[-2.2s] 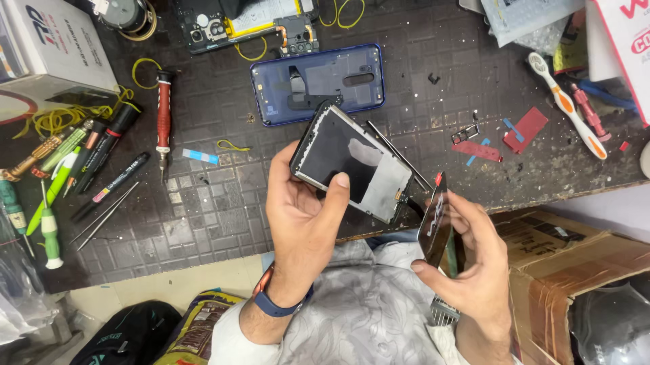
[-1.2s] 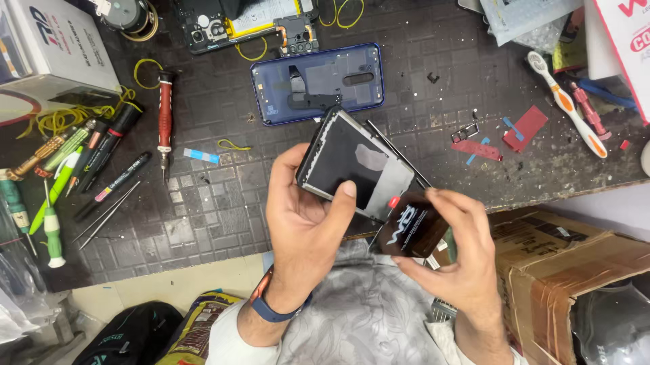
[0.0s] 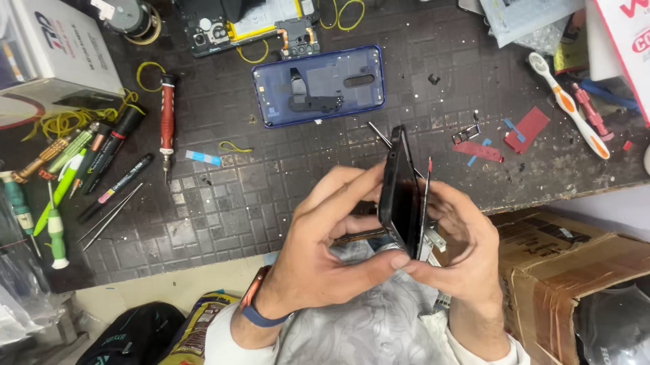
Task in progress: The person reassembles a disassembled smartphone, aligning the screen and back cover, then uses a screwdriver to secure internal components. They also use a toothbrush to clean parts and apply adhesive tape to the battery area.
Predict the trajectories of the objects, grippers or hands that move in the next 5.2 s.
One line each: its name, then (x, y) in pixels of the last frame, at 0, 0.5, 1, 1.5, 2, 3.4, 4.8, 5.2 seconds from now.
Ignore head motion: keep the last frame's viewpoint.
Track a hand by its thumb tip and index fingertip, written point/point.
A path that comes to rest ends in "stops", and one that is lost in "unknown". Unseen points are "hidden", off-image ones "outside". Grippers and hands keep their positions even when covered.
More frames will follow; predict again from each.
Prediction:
opened smartphone body: (400, 193) (423, 200) (414, 205) (385, 215) (385, 219) (395, 221) (401, 251) (405, 252)
replacement screen with red tab: (425, 213) (424, 255) (412, 238) (399, 221) (393, 221) hidden hidden hidden
left hand: (395, 261)/(382, 169) (410, 244)/(404, 183) (414, 275)/(395, 186) (397, 276)/(370, 205) (391, 280)/(372, 209) (370, 210)/(351, 144) (403, 257)/(406, 212) (409, 266)/(411, 218)
right hand: (404, 262)/(432, 182) (407, 281)/(408, 197) (399, 279)/(400, 196) (386, 279)/(402, 194) (386, 287)/(401, 215) (435, 220)/(404, 202) (411, 234)/(422, 172) (405, 226)/(420, 181)

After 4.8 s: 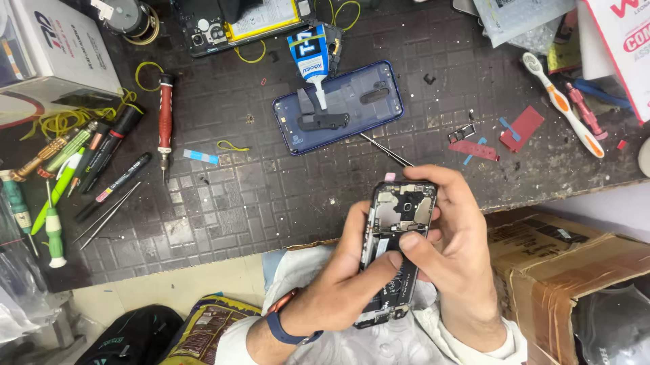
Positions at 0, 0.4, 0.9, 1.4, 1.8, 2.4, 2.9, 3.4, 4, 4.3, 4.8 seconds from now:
opened smartphone body: (394, 248) (398, 249) (401, 240) (378, 227) (380, 219) (373, 216) (371, 216) (342, 231) (326, 224) (318, 221) (255, 243)
white foam pad: (594, 51) (594, 51) (594, 51) (594, 51) (594, 51) (594, 51) (594, 51) (594, 51) (604, 33) (600, 42) (591, 64)
white and pink screen box: (624, 49) (624, 49) (624, 49) (624, 49) (624, 49) (624, 49) (624, 49) (624, 49) outside outside outside
left hand: (396, 254)/(398, 210) (402, 263)/(404, 216) (394, 255)/(400, 211) (376, 247)/(375, 190) (384, 248)/(372, 181) (385, 254)/(354, 171) (379, 261)/(360, 171) (333, 243)/(353, 182) (315, 236)/(336, 174) (305, 233)/(326, 168) (233, 266)/(243, 175)
right hand: (403, 231)/(414, 170) (398, 224)/(413, 179) (399, 222)/(413, 181) (401, 235)/(397, 224) (401, 231)/(393, 219) (392, 243)/(389, 221) (390, 243)/(385, 225) (500, 185)/(513, 161) (596, 87)/(626, 59) (612, 90)/(641, 58) (619, 169)/outside

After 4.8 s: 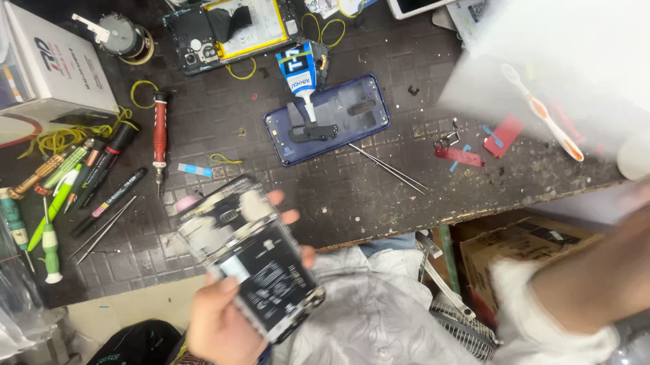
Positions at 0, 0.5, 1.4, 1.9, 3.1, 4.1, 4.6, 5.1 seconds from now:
opened smartphone body: (250, 259) (137, 282) (228, 256) (330, 234) (355, 241) (359, 257) (348, 272) (340, 217)
white foam pad: (554, 86) (312, 260) (331, 190) stops
left hand: (227, 282)/(238, 193) (117, 296)/(100, 229) (206, 264)/(206, 191) (306, 219)/(344, 182) (300, 230)/(370, 197) (337, 290)/(344, 212) (288, 286)/(327, 243) (328, 220)/(327, 200)
right hand: (592, 180)/(616, 146) (393, 249)/(383, 226) (395, 216)/(398, 188) (415, 233)/(413, 214) (354, 275)/(348, 244) (396, 285)/(397, 281) (398, 289)/(397, 292) (384, 251)/(378, 231)

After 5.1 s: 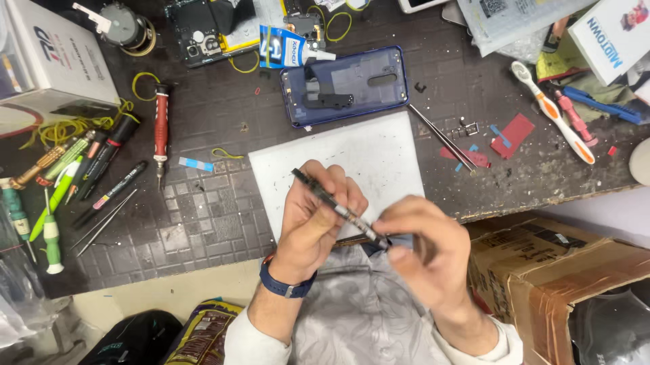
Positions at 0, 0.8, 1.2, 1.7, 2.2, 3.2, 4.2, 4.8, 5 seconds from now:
opened smartphone body: (340, 210) (346, 197) (346, 197) (345, 196) (343, 195) (344, 196) (349, 181) stops
left hand: (328, 213)/(327, 192) (337, 199)/(333, 179) (337, 198)/(333, 180) (337, 199)/(331, 180) (336, 198)/(330, 179) (337, 197)/(333, 180) (330, 169)/(333, 147) (340, 168)/(344, 159) (337, 164)/(344, 158)
right hand: (385, 246)/(379, 225) (375, 206)/(372, 199) (373, 205)/(371, 198) (372, 205)/(370, 199) (371, 204)/(369, 199) (372, 206)/(370, 201) (382, 167)/(376, 168) (382, 174)/(382, 161) (381, 173)/(380, 159)

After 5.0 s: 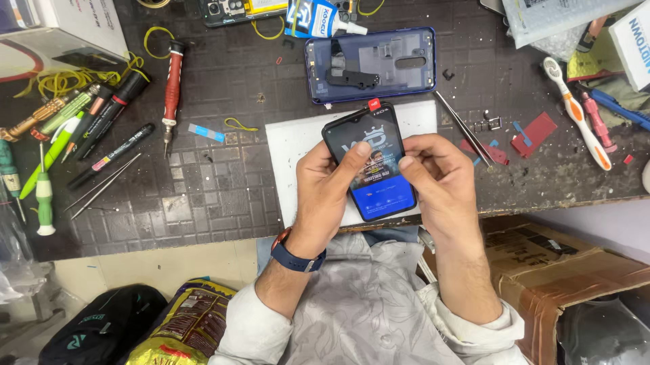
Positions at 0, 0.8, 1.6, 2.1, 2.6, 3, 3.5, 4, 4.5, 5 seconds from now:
left hand: (362, 147)/(369, 142) (359, 150)/(365, 140) (350, 145)/(366, 137) (348, 143)/(364, 135) (345, 141)/(362, 133) (345, 141)/(362, 133) (353, 148)/(365, 139) (350, 166)/(361, 138) (362, 140)/(375, 134) (369, 134)/(377, 127)
right hand: (404, 162)/(404, 147) (404, 157)/(406, 148) (405, 159)/(404, 149) (406, 164)/(407, 152) (410, 162)/(406, 155) (409, 163)/(406, 155) (400, 172)/(406, 150) (402, 175)/(406, 149) (412, 168)/(410, 150) (405, 162)/(409, 146)

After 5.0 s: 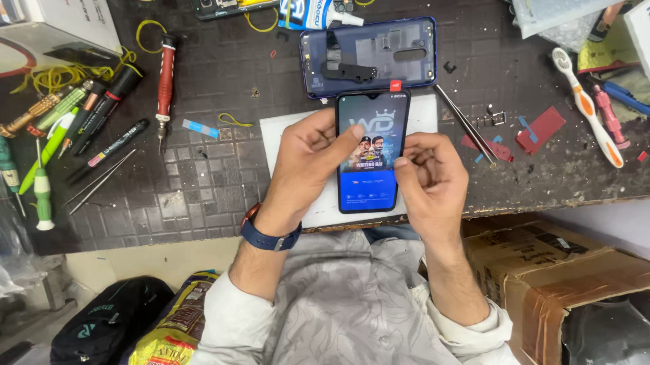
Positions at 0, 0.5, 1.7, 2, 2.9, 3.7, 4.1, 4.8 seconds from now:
opened smartphone body: (370, 152) (368, 151) (368, 152) (368, 151) (286, 171) (350, 218) (359, 223) (352, 217)
left hand: (361, 130)/(369, 123) (346, 127)/(356, 131) (346, 123)/(357, 116) (347, 123)/(356, 116) (251, 102)/(291, 130) (351, 156)/(370, 182) (354, 152)/(388, 174) (341, 146)/(364, 173)
right hand: (401, 159)/(404, 143) (396, 160)/(404, 139) (392, 164)/(403, 140) (391, 164)/(404, 138) (414, 161)/(403, 148) (366, 206)/(362, 200) (369, 204)/(368, 197) (376, 220)/(362, 205)

